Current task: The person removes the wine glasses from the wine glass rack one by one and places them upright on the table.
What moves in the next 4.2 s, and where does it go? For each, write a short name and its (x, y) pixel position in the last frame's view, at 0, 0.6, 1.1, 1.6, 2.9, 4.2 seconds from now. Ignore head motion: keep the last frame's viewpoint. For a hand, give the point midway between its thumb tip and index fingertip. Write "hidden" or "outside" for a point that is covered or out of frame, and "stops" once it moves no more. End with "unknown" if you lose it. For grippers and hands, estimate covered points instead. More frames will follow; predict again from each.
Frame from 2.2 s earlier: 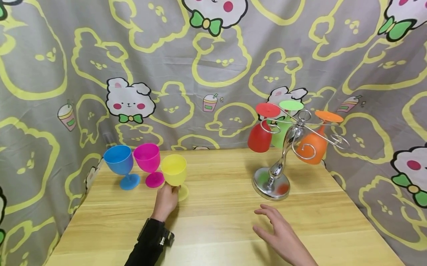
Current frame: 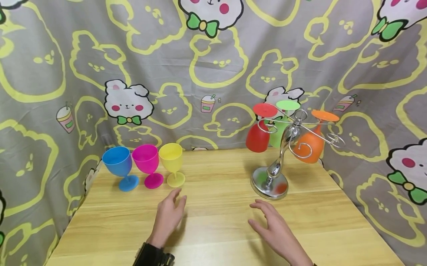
red plastic wine glass: (259, 134) (259, 134) (259, 134) (259, 134) (266, 133) (228, 158)
left hand: (187, 193) (198, 208) (197, 209) (197, 208) (197, 210) (199, 212)
right hand: (254, 213) (253, 201) (265, 178) (276, 109) (271, 107) (249, 127)

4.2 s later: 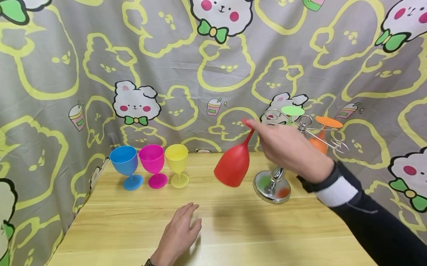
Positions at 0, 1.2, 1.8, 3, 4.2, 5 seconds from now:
red plastic wine glass: (235, 160) (220, 189) (214, 198) (220, 200) (173, 199) (149, 202)
left hand: (204, 212) (210, 205) (223, 209) (223, 208) (177, 211) (157, 215)
right hand: (258, 130) (243, 194) (226, 210) (226, 209) (252, 216) (268, 220)

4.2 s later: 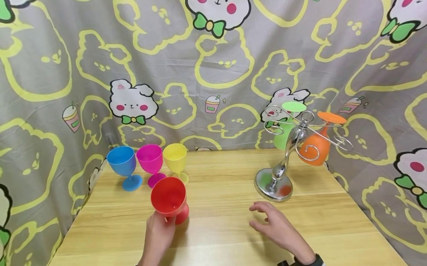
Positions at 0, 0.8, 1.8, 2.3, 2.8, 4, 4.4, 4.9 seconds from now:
red plastic wine glass: (171, 201) (147, 203) (128, 189) (119, 186) (113, 186) stops
left hand: (176, 212) (155, 217) (138, 203) (131, 200) (126, 198) (173, 210) (193, 216) (198, 218)
right hand: (253, 217) (270, 220) (273, 224) unknown

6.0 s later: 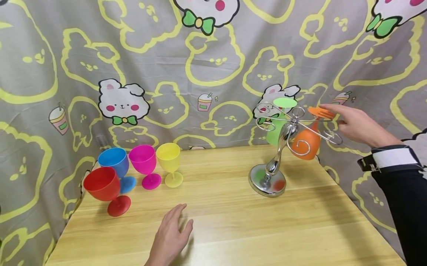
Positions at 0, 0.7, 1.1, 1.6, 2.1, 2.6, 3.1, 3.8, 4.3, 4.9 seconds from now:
orange plastic wine glass: (308, 139) (312, 143) (311, 147) (301, 134) (315, 129) (355, 128) (324, 132) (238, 199) (222, 190) (225, 188)
right hand: (337, 113) (331, 118) (329, 116) (318, 105) (335, 99) (369, 89) (359, 79) (269, 155) (250, 175) (238, 198)

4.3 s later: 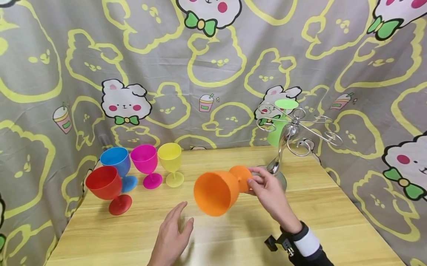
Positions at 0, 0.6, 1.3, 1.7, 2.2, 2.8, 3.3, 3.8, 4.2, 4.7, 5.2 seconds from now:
orange plastic wine glass: (223, 190) (225, 188) (213, 199) (206, 200) (204, 198) (180, 195) (165, 202) (161, 203) (148, 200) (144, 190) (138, 186)
left hand: (194, 211) (199, 205) (216, 211) (211, 213) (208, 213) (186, 209) (170, 216) (166, 216) (157, 213) (154, 202) (149, 200)
right hand: (251, 176) (239, 198) (223, 208) (220, 211) (217, 212) (236, 211) (254, 214) (258, 215) (255, 215) stops

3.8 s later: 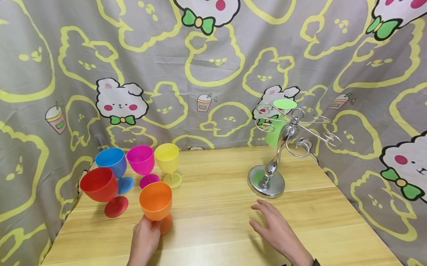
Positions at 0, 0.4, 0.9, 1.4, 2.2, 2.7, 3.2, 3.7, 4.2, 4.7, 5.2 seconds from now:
orange plastic wine glass: (157, 205) (144, 202) (140, 192) (135, 188) stops
left hand: (163, 218) (154, 215) (151, 204) (146, 201) (145, 197) (146, 209) (180, 207) (190, 209) stops
right hand: (256, 216) (253, 216) (253, 216) (252, 218) (253, 219) (250, 215) (242, 212) (257, 204) (312, 161) (318, 99) (295, 100)

